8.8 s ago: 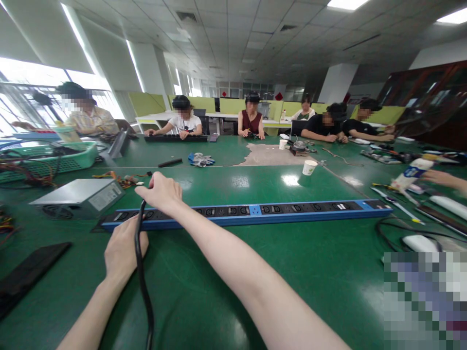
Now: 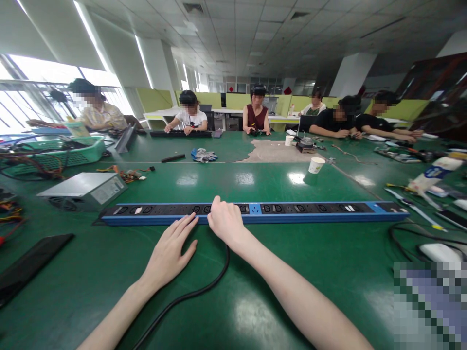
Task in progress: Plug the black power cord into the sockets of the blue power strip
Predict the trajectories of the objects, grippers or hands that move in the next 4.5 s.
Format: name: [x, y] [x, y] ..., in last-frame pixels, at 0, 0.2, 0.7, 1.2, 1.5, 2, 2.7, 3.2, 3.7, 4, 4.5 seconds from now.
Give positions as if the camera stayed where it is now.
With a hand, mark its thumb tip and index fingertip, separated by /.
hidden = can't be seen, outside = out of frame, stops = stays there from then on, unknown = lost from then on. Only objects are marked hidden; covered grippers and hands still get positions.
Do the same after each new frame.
black power cord with plug: [204, 290] [204, 288] [205, 289] [232, 285] [233, 286] [232, 288] [261, 281] [262, 282] [262, 283] [264, 282] [301, 264]
right hand: [215, 212]/[217, 207] [214, 208]/[217, 207] [217, 208]/[219, 203] [256, 196]/[258, 194] [257, 205]/[260, 202] [254, 208]/[254, 202] [300, 202]/[302, 200] [294, 205]/[296, 203] [292, 207]/[293, 205] [294, 207]/[296, 206] [349, 179]/[349, 176]

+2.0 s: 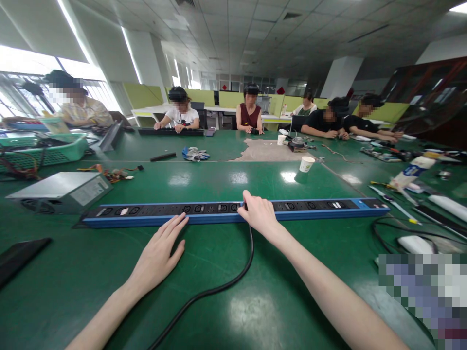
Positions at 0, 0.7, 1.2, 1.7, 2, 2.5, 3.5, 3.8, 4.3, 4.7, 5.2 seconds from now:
black power cord with plug: [223, 287] [251, 279] [252, 279] [253, 280] [255, 279] [290, 260] [243, 258] [247, 259] [240, 240] stops
right hand: [245, 207]/[245, 200] [290, 200]/[292, 198] [284, 202]/[286, 201] [282, 204]/[283, 203] [284, 204]/[286, 204] [335, 177]/[335, 174] [297, 202]/[305, 203] [303, 201]/[310, 201] [303, 188]/[310, 193] [303, 191]/[309, 195] [299, 193]/[306, 195]

